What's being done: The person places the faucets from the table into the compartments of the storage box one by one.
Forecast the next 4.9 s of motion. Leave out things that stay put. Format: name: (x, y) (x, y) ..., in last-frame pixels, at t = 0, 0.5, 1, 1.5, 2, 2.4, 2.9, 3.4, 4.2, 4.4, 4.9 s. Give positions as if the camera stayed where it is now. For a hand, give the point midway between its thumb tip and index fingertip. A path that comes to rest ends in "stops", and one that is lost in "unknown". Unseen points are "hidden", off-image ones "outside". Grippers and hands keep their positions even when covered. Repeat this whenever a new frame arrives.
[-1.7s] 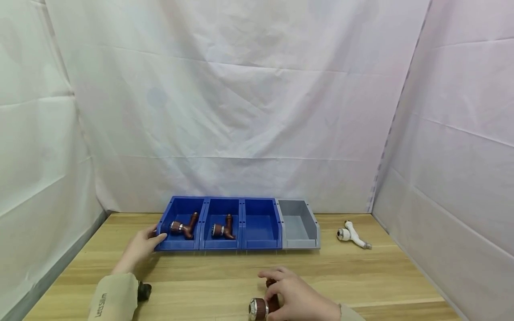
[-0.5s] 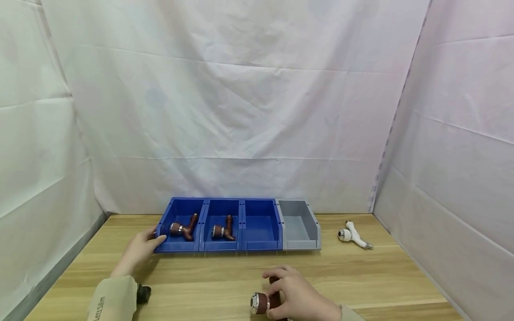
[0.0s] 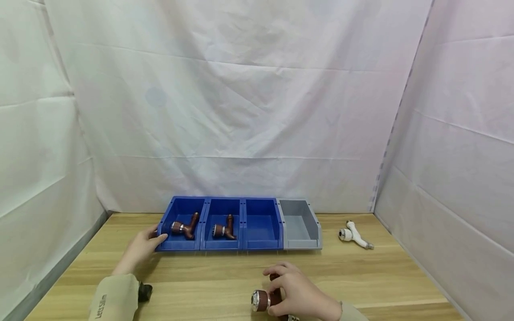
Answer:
brown faucet with chrome trim: (271, 300) (271, 294) (269, 292) (270, 289) (270, 285) (271, 283) (271, 278) (270, 274) (268, 270) stops
right hand: (267, 308) (267, 304) (266, 301) (267, 298) (267, 293) (268, 292) (268, 287) (268, 283) (264, 278) stops

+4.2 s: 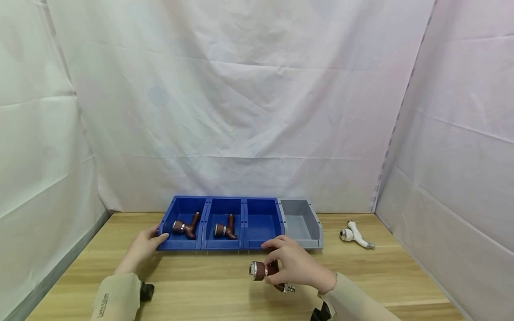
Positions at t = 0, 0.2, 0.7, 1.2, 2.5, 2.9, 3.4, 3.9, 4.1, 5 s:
brown faucet with chrome trim: (269, 270) (269, 269) (268, 267) (269, 265) (270, 257) (270, 254) (271, 252) (270, 247) (269, 245) (270, 240)
right hand: (265, 278) (264, 277) (264, 275) (265, 273) (266, 262) (266, 261) (268, 257) (268, 252) (265, 251) (267, 245)

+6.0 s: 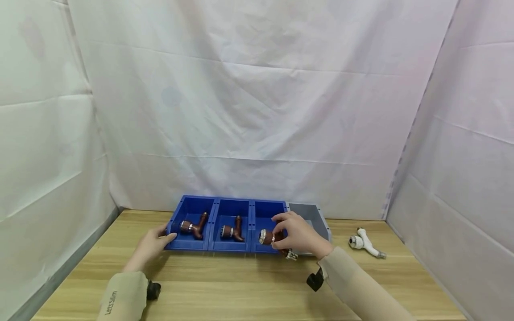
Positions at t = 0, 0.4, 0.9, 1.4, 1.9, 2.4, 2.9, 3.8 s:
brown faucet with chrome trim: (277, 238) (278, 235) (277, 232) (277, 229) (277, 226) (277, 225) (276, 224) (274, 221)
right hand: (273, 243) (274, 240) (273, 237) (272, 235) (272, 232) (272, 230) stops

